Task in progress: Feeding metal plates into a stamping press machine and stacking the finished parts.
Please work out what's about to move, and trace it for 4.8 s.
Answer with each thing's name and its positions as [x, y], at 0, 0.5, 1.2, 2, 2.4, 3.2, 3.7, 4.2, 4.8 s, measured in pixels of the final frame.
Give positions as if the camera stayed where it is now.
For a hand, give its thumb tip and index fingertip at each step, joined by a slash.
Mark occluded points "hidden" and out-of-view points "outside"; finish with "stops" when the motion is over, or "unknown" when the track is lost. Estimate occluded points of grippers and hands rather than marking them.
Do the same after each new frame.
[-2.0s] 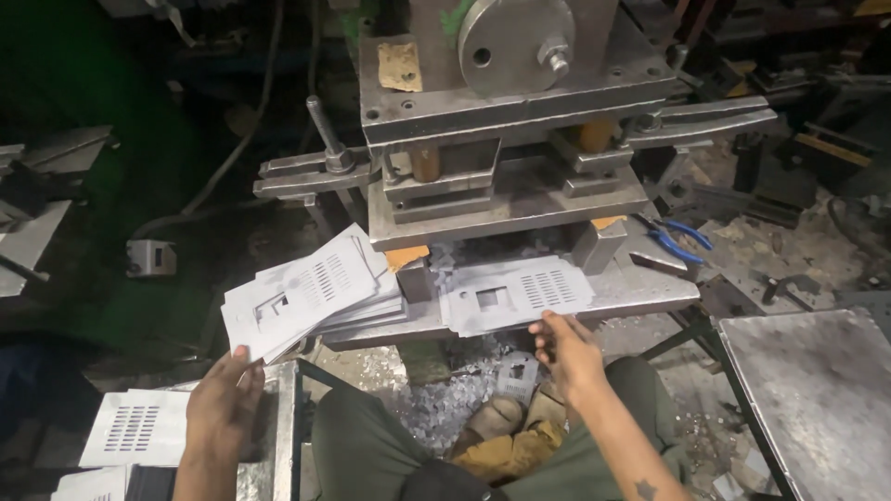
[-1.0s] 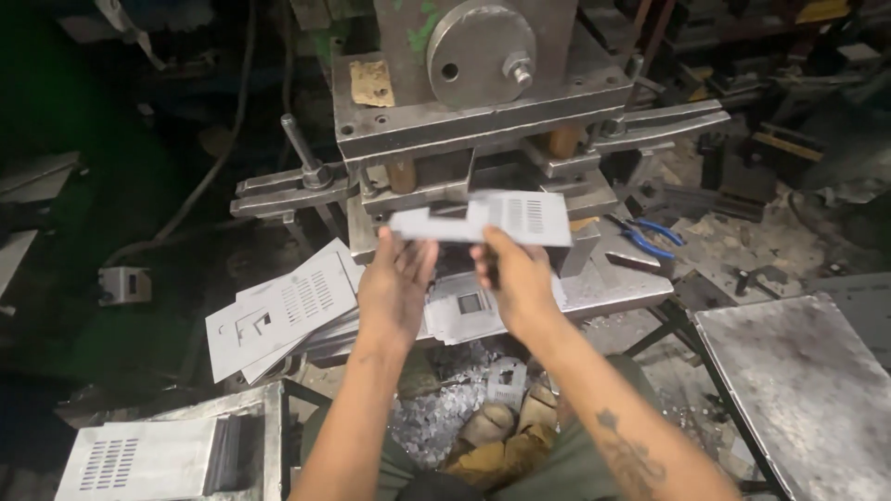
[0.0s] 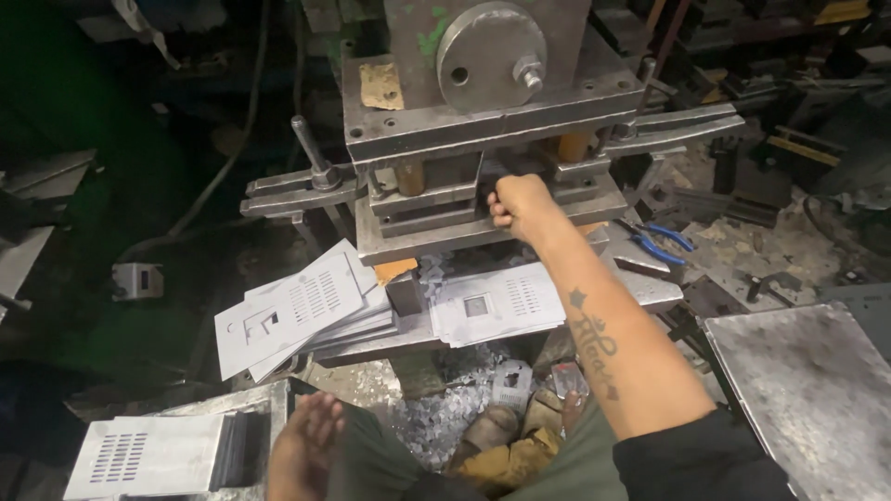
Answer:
slotted metal plate: [512, 167] [510, 170] [510, 171] [501, 304] [501, 304] [501, 304] [501, 304] [501, 304] hidden
slotted metal plate: [290, 317] [287, 315] [286, 317] [198, 347] [438, 268] [505, 175] [514, 173] [509, 180] [511, 286]
left hand: [305, 398]/[321, 398] [217, 367]/[234, 375] [217, 370]/[231, 380] [149, 426]/[140, 430] [370, 324]/[367, 324] [360, 380]/[378, 376] [177, 414]/[210, 407] [202, 402]/[214, 402] [198, 405]/[217, 397]
right hand: [506, 195]/[495, 192] [500, 197]/[489, 195] [501, 196]/[493, 197] [527, 339]/[522, 357] [490, 336]/[476, 314] [500, 189]/[487, 188] [509, 199]/[494, 195] [511, 190]/[497, 187] [544, 313]/[537, 310]

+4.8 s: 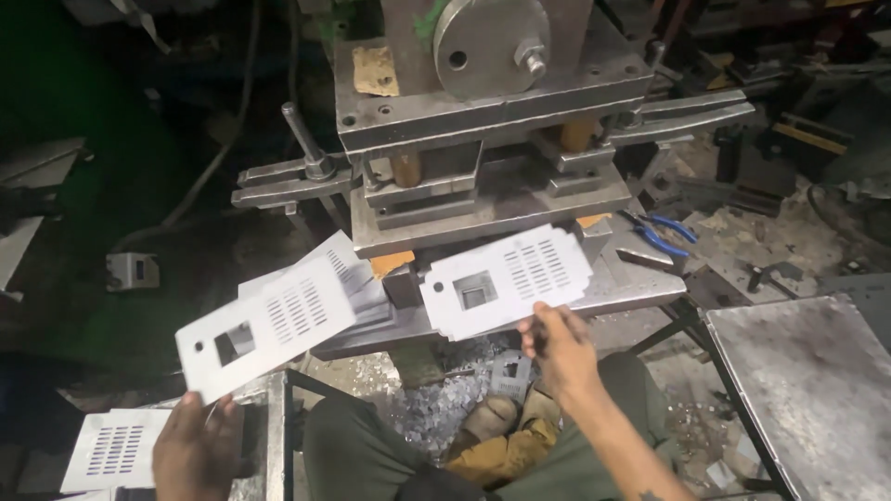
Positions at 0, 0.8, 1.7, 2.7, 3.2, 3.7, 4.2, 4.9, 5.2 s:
slotted metal plate: [505, 281] [498, 301] [498, 301] [498, 301] [498, 301] [498, 301] hidden hidden hidden
slotted metal plate: [265, 327] [384, 317] [488, 239] [518, 172] [509, 172] [504, 173] [500, 270] [498, 298] [498, 298]
slotted metal plate: [317, 267] [317, 267] [317, 267] [317, 267] [295, 311] [276, 312] [279, 316] [238, 345] [196, 328]
left hand: [188, 401]/[207, 393] [284, 368]/[308, 355] [397, 275]/[414, 271] unknown
right hand: [539, 307]/[532, 305] [583, 438]/[599, 420] [526, 294]/[514, 281] [512, 194]/[499, 188] [499, 191]/[489, 192] [503, 183]/[488, 177] [532, 298]/[527, 300] [529, 318]/[516, 339] [515, 327]/[502, 344]

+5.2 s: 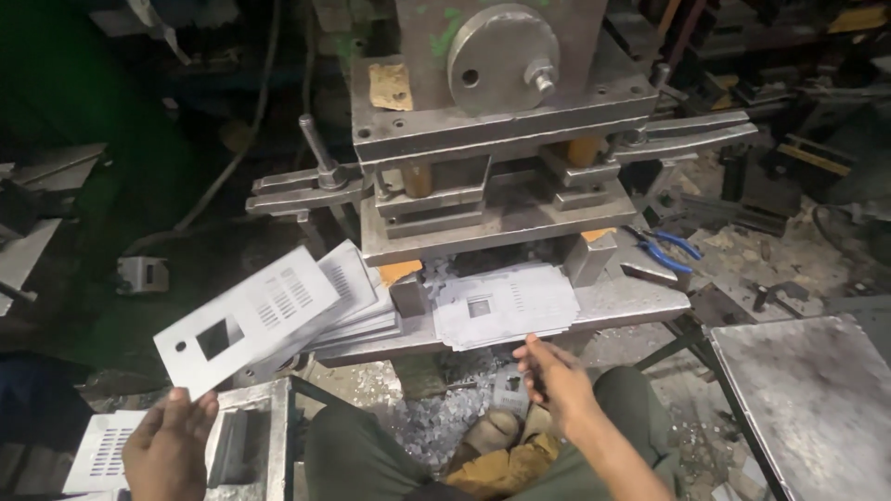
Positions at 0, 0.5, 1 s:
slotted metal plate: [246, 321] [528, 249] [545, 182]
left hand: [176, 399]/[186, 400] [432, 277]/[444, 281] [419, 340]/[434, 330]
right hand: [532, 338]/[519, 355] [528, 282]/[514, 287] [526, 200]/[509, 198]

